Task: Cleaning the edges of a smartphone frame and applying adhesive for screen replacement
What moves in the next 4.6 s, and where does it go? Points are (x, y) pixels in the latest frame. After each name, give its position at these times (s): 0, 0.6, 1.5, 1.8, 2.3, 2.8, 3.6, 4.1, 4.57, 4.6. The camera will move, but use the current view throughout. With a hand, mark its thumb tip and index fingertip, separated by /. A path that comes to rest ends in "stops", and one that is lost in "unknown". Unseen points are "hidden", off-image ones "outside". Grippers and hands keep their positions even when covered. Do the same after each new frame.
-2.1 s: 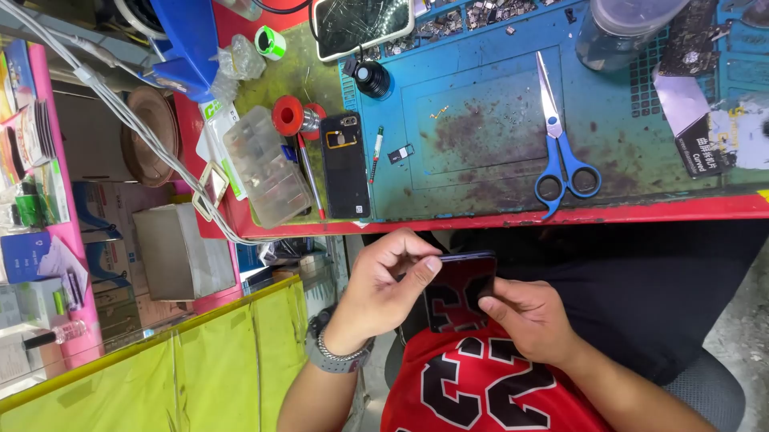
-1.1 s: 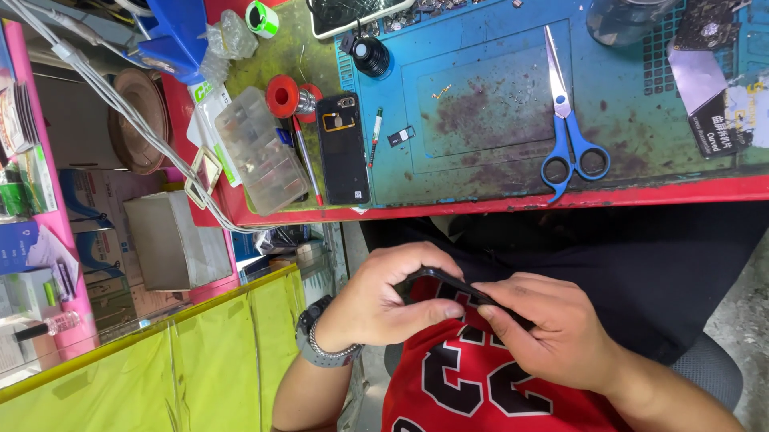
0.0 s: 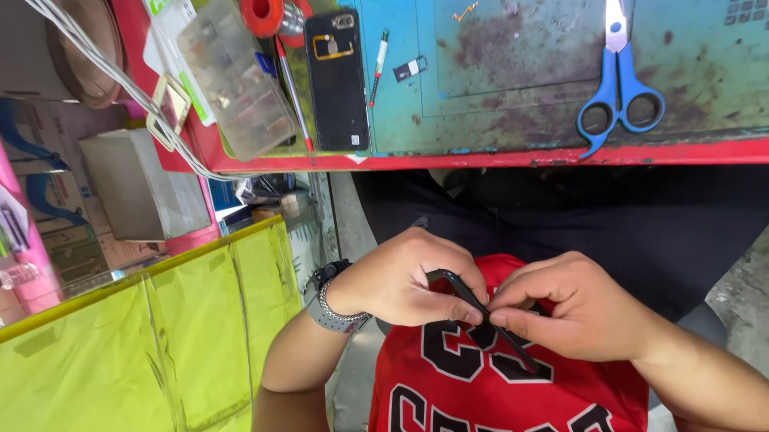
black smartphone without back cover: (483, 317) (473, 325) (472, 328) (473, 329) (474, 331) (473, 332) stops
left hand: (483, 320)/(485, 307) (464, 328)/(468, 309) (463, 329)/(467, 315) (465, 331)/(468, 316) (465, 334)/(471, 319) (466, 335)/(472, 321) (465, 333)/(467, 321) (468, 337)/(471, 326) stops
right hand: (492, 319)/(488, 318) (475, 316)/(485, 329) (484, 326)/(487, 338) (484, 329)/(488, 342) (484, 333)/(489, 343) (483, 332)/(487, 344) (483, 341)/(489, 341) stops

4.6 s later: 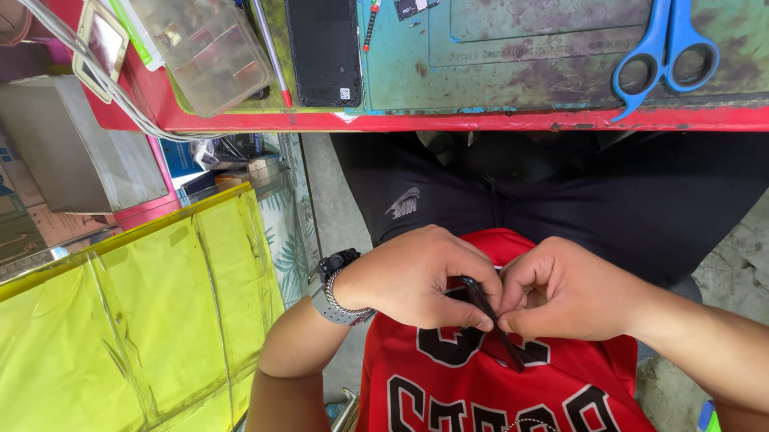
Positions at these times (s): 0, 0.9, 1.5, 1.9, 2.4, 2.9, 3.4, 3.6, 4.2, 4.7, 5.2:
black smartphone without back cover: (494, 322) (475, 297) (473, 289) (472, 292) (472, 294) (472, 293) (483, 294) (497, 245) (518, 229) (511, 222) (511, 224)
left hand: (491, 328)/(495, 312) (473, 295)/(475, 279) (468, 281)/(470, 264) (469, 284)/(471, 266) (472, 287)/(474, 269) (468, 287)/(470, 269) (463, 302)/(461, 266) (473, 291)/(432, 163) (474, 282)/(471, 286) (457, 264)/(475, 268) (474, 264)/(477, 270)
right hand: (499, 324)/(499, 331) (488, 291)/(485, 293) (478, 277)/(477, 281) (476, 281)/(477, 285) (485, 284)/(483, 289) (479, 272)/(478, 286) (503, 331)/(460, 256) (507, 306)/(515, 182) (491, 287)/(569, 167) (489, 288)/(542, 162) (483, 290)/(544, 166)

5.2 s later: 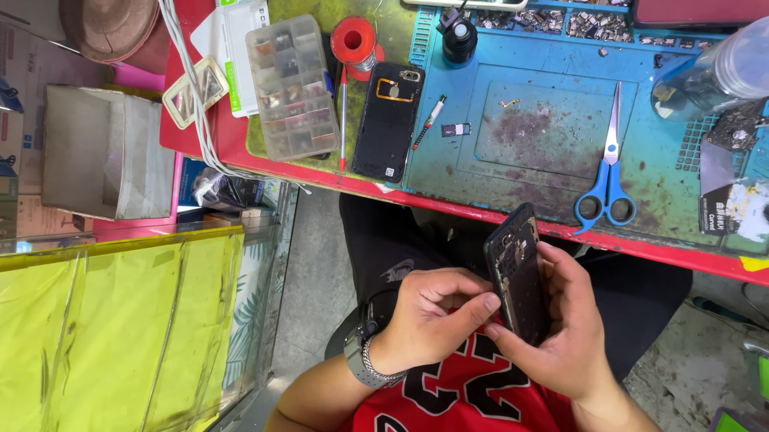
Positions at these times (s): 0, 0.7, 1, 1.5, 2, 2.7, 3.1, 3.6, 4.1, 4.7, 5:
black smartphone without back cover: (518, 278) (514, 277) (508, 309) (500, 288) (520, 273) (510, 313) (494, 301) (501, 300) (497, 301) (505, 295) (512, 291)
left hand: (493, 299)/(493, 305) (492, 294)/(493, 282) (468, 282)/(468, 255) (446, 270)/(442, 247) (461, 271)/(450, 250) (498, 324)/(499, 306) (480, 312)/(473, 281) (458, 294)/(450, 279) (465, 307)/(464, 289) (471, 320)/(474, 319) (474, 324)/(489, 327)
right hand: (488, 329)/(540, 246) (496, 330)/(528, 245) (551, 296)/(472, 298) (557, 315)/(566, 297) (581, 310)/(603, 289) (528, 327)/(529, 303) (516, 322)/(521, 307) (526, 322)/(534, 303) (545, 327)/(567, 283) (552, 304)/(539, 277) (552, 300)/(542, 277)

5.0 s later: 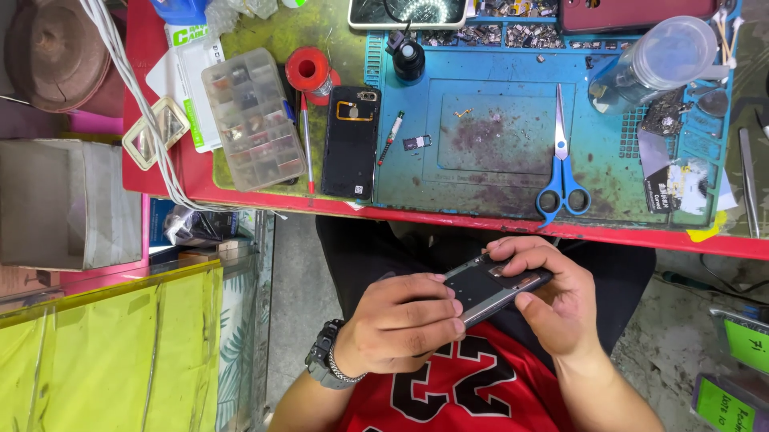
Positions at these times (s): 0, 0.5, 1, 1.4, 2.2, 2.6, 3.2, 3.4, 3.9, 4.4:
black smartphone without back cover: (481, 292) (487, 291) (489, 266) (467, 272) (465, 284) (465, 283) (463, 283) (460, 276) stops
left hand: (448, 327)/(462, 328) (456, 332)/(471, 331) (448, 279)/(443, 257) (448, 270)/(433, 272) (470, 283)/(467, 243) (471, 287)/(466, 244) (468, 283)/(467, 244) (471, 286)/(460, 246) stops
right hand: (519, 295)/(509, 274) (516, 302)/(512, 273) (509, 285)/(513, 261) (489, 300)/(495, 286) (482, 299)/(484, 299) (483, 300)/(485, 304) (481, 305)/(483, 295) (479, 304)/(484, 297) (481, 301)/(481, 293) (487, 297)/(482, 288)

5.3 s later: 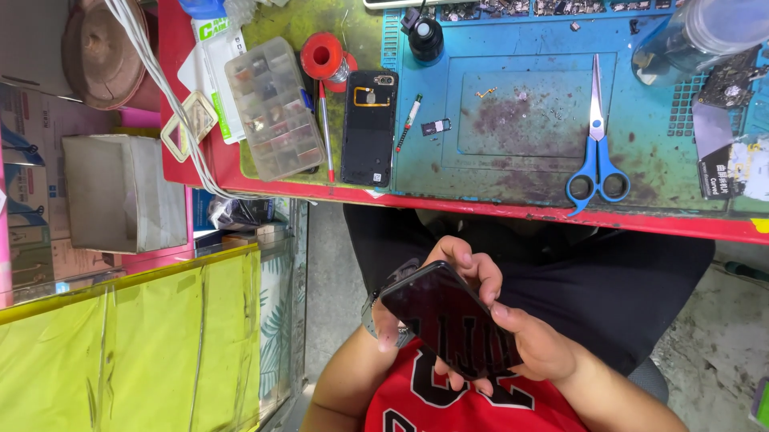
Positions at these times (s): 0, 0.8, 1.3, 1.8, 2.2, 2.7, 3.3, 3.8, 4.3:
black smartphone without back cover: (451, 322) (446, 332) (444, 327) (444, 329) (442, 324) (437, 323) (451, 309) (485, 278) (471, 293)
left hand: (389, 346)/(464, 264) (401, 367)/(452, 276) (402, 351)/(450, 264) (392, 357)/(460, 255) (393, 348)/(456, 254) (386, 345)/(448, 252) (384, 325)/(456, 237) (452, 269)/(469, 251) (459, 270)/(453, 243)
right hand: (493, 303)/(427, 318) (489, 309)/(432, 318) (488, 309)/(428, 331) (490, 311)/(427, 336) (486, 307)/(427, 328) (482, 306)/(424, 333) (496, 295)/(435, 319) (529, 277)/(463, 274) (502, 292)/(458, 278)

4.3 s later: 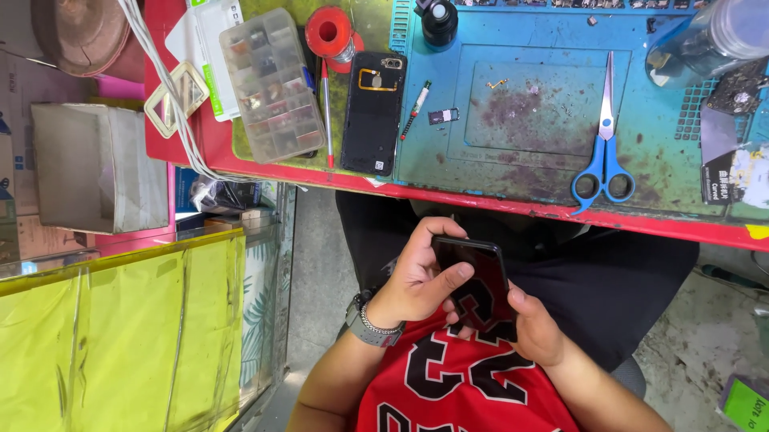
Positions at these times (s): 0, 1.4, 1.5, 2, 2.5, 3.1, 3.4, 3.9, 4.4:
black smartphone without back cover: (476, 289) (480, 296) (480, 297) (479, 262) stops
left hand: (467, 265)/(462, 237) (471, 280)/(470, 254) (472, 279)/(470, 253) (486, 287)/(463, 195) (476, 290)/(461, 198) (473, 286)/(461, 199) (471, 283)/(460, 200) (474, 292)/(462, 200) (463, 277)/(458, 200)
right hand: (507, 289)/(460, 273) (509, 311)/(463, 286) (510, 312)/(456, 289) (487, 313)/(479, 261) (474, 312)/(485, 254) stops

